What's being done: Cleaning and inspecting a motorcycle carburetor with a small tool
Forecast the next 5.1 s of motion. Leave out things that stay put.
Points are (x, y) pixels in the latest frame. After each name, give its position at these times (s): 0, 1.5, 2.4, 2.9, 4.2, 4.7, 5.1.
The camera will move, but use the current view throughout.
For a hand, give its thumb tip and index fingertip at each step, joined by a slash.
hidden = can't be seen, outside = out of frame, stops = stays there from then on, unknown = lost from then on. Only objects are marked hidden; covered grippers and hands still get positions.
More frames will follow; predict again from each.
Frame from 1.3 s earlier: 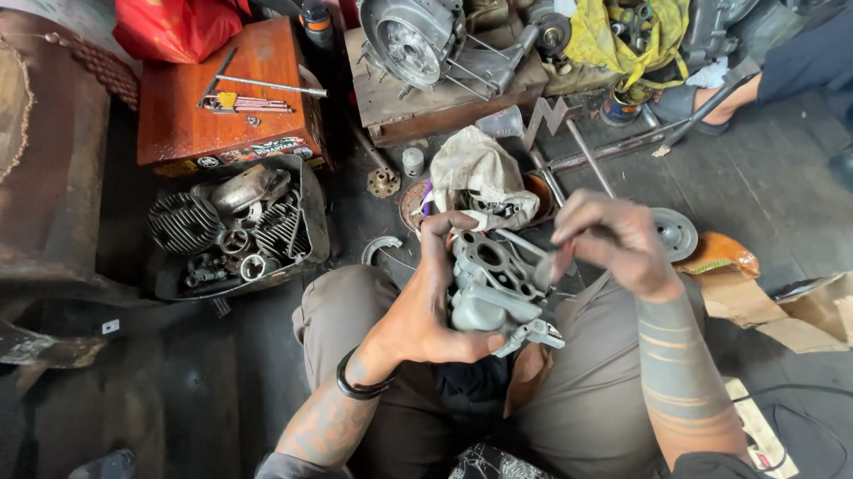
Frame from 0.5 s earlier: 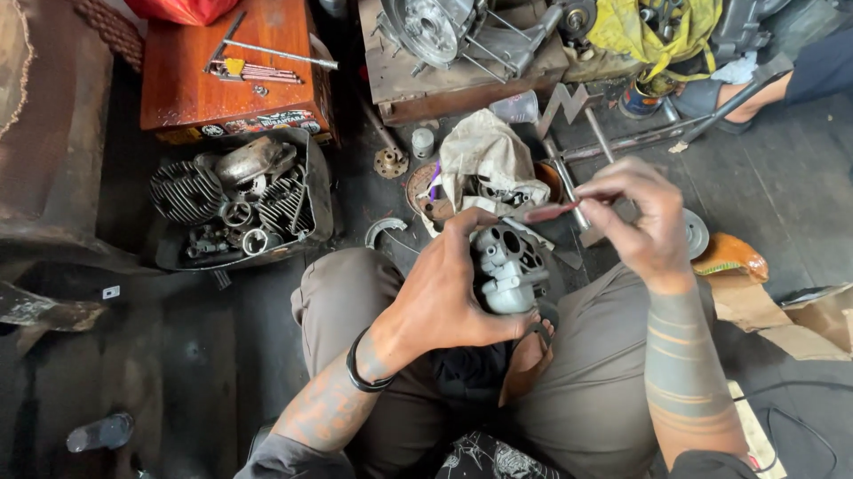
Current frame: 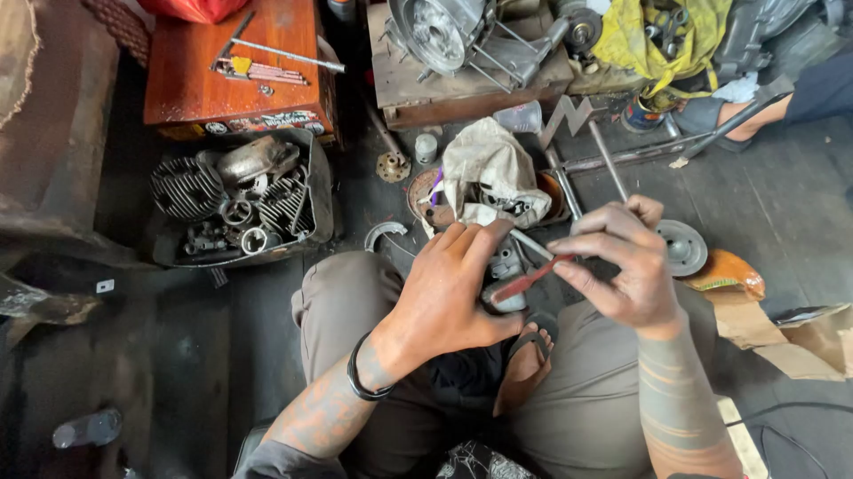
gray metal carburetor body: (505, 270) (509, 277) (528, 247) (534, 234) (480, 247) (462, 232) (463, 230)
small red-handled wire brush: (533, 277) (560, 241) (526, 222) (547, 201) (609, 222) (563, 245) (568, 223)
left hand: (520, 319)/(508, 227) (506, 323)/(509, 233) (510, 301)/(536, 219) (480, 223)/(518, 201) (415, 200)/(482, 187) (430, 201)/(456, 169) (445, 204)/(453, 172)
right hand: (563, 256)/(560, 245) (582, 222)/(587, 216) (566, 222)/(526, 210) (624, 208)/(549, 193) (609, 236)/(581, 210) (579, 237)/(567, 218) (584, 221)/(589, 218)

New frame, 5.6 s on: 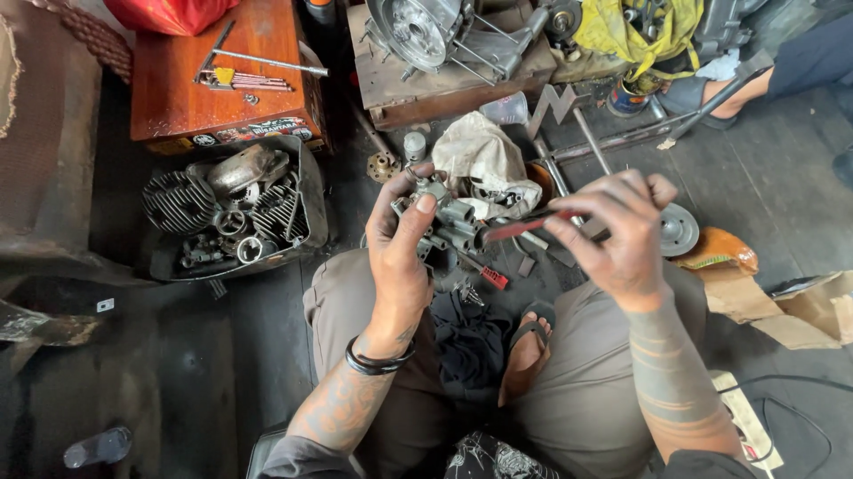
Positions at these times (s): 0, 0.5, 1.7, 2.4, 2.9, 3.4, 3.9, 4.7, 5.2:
gray metal carburetor body: (445, 224) (446, 217) (460, 229) (460, 241) (463, 244) (466, 254) (482, 268) (451, 232) (462, 237)
small red-handled wire brush: (530, 224) (525, 225) (524, 231) (523, 272) (539, 223) (544, 229) (525, 250) (522, 237) (548, 204)
left hand: (417, 198)/(417, 166) (452, 208)/(433, 169) (430, 194)/(459, 184) (442, 204)/(464, 179) (444, 210)/(449, 183) (445, 229)/(462, 190) (465, 234)/(479, 205) (431, 210)/(423, 187) (436, 205)/(443, 175)
right hand: (542, 216)/(550, 208) (534, 221)/(545, 219) (539, 219)/(545, 212) (534, 253)/(535, 244) (548, 216)/(556, 207) (558, 219)/(560, 206) (552, 225)/(550, 216) (537, 233)/(550, 223) (562, 205)/(576, 198)

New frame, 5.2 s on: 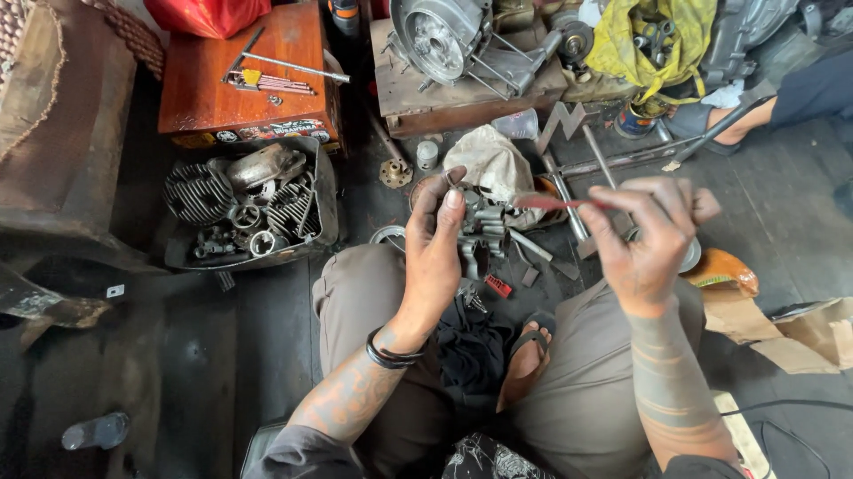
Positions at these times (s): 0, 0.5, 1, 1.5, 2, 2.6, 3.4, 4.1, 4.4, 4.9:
gray metal carburetor body: (477, 229) (491, 246) (482, 237) (471, 234) (456, 228) (455, 225) (453, 218) (442, 216) (436, 219) (441, 226)
small red-handled wire brush: (560, 204) (552, 234) (552, 222) (555, 210) (528, 240) (519, 244) (490, 258) (472, 260) (496, 257) (575, 242)
left hand: (456, 197)/(462, 172) (489, 227)/(494, 180) (467, 202)/(474, 171) (432, 190)/(455, 172) (407, 182)/(452, 167) (417, 182)/(453, 165) (441, 202)/(432, 153) (417, 194)/(422, 160) (416, 196)/(414, 154) (377, 178)/(439, 168)
right hand: (572, 204)/(586, 199) (564, 226)/(565, 220) (569, 215)/(574, 206) (573, 208)/(575, 203) (548, 228)/(553, 220) (540, 233)/(544, 224) (503, 258)/(504, 253) (498, 270)/(482, 257) (529, 266)/(516, 257) (570, 255)/(583, 237)

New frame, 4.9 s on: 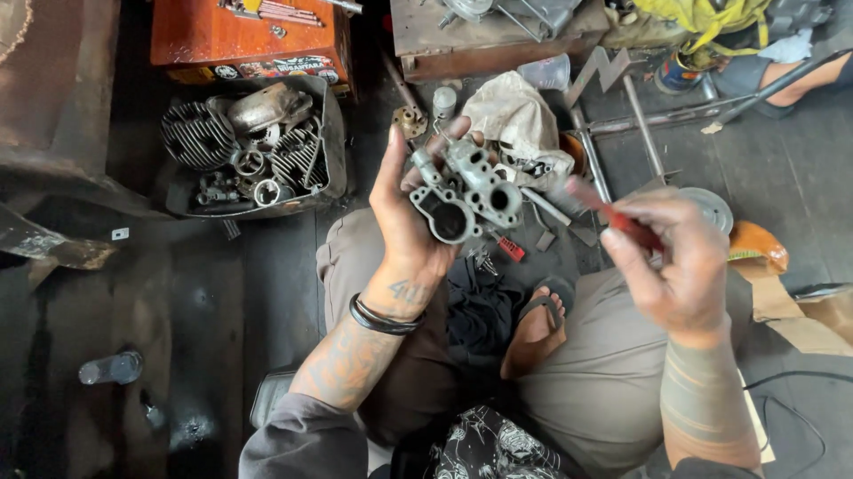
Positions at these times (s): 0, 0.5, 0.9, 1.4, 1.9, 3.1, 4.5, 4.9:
gray metal carburetor body: (464, 190) (451, 179) (435, 175) (444, 165) (452, 167) (484, 188) (492, 201) (510, 206)
small red-handled wire brush: (616, 217) (599, 177) (584, 175) (533, 197) (531, 210) (572, 193) (557, 226) (596, 187)
left hand: (393, 131)/(465, 122) (402, 150)/(443, 130) (373, 139)/(446, 131) (395, 130)/(454, 126) (404, 133)/(460, 130) (448, 129)/(510, 134) (468, 169)/(497, 134) (479, 175)/(499, 137)
right hand: (608, 231)/(626, 211) (601, 204)/(611, 184) (587, 194)/(592, 175) (569, 182)/(576, 173) (554, 205)/(560, 195) (594, 182)/(595, 171) (592, 206)/(588, 195) (618, 188)/(617, 179)

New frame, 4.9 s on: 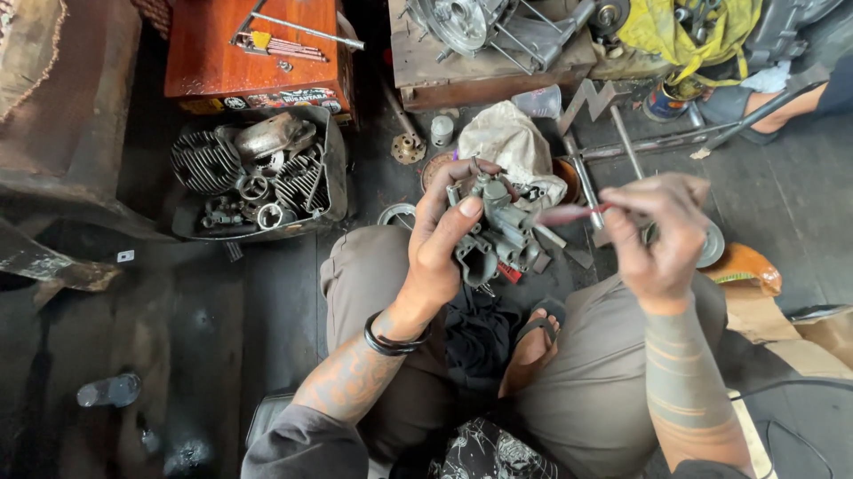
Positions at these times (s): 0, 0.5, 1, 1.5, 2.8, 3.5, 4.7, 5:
gray metal carburetor body: (496, 230) (479, 227) (467, 219) (474, 208) (465, 208) (457, 206) (465, 208) (479, 207)
small red-handled wire brush: (580, 212) (538, 257) (561, 225) (518, 245) (511, 254) (500, 264) (540, 256) (512, 259)
left hand: (466, 202)/(485, 167) (452, 187)/(493, 164) (434, 179)/(467, 158) (454, 196)/(452, 154) (491, 208)/(462, 163) (471, 196)/(458, 158) (450, 171)/(459, 155) (482, 185)/(478, 159)
right hand: (600, 213)/(599, 204) (572, 236)/(573, 228) (584, 215)/(586, 209) (543, 240)/(548, 231) (529, 254)/(528, 252) (523, 275)/(524, 273) (576, 252)/(582, 246) (537, 272)/(533, 258)

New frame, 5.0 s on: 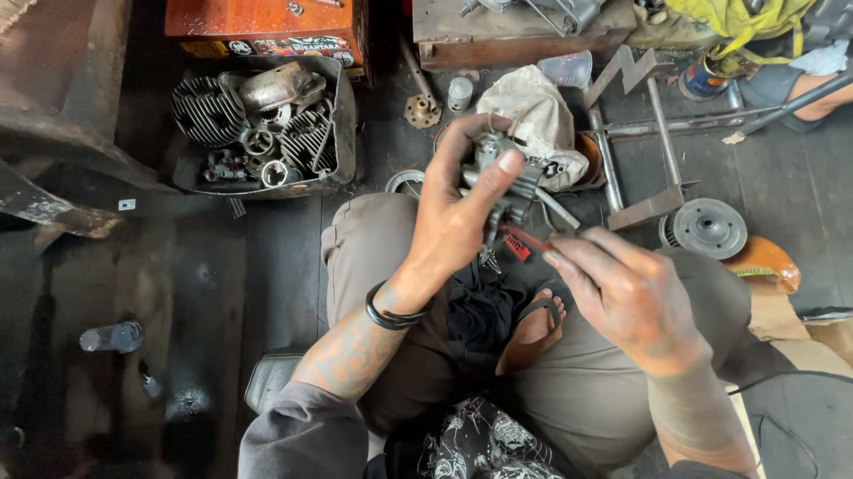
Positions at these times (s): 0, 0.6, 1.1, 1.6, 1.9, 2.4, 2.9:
gray metal carburetor body: (504, 182) (483, 182) (493, 184) (498, 185) (508, 184) (463, 161) (516, 194)
small red-handled wire brush: (532, 241) (556, 240) (537, 248) (539, 243) (521, 250) (591, 224) (533, 256)
left hand: (512, 158)/(507, 127) (455, 140)/(486, 118) (488, 155)/(497, 122) (483, 149)/(496, 126) (496, 153)/(508, 129) (402, 114)/(460, 98) (516, 160)/(523, 140)
right hand: (559, 256)/(555, 241) (600, 241)/(600, 229) (576, 267)/(568, 260) (575, 248)/(586, 250) (543, 267)/(547, 259) (629, 245)/(630, 240) (560, 275)/(563, 277)

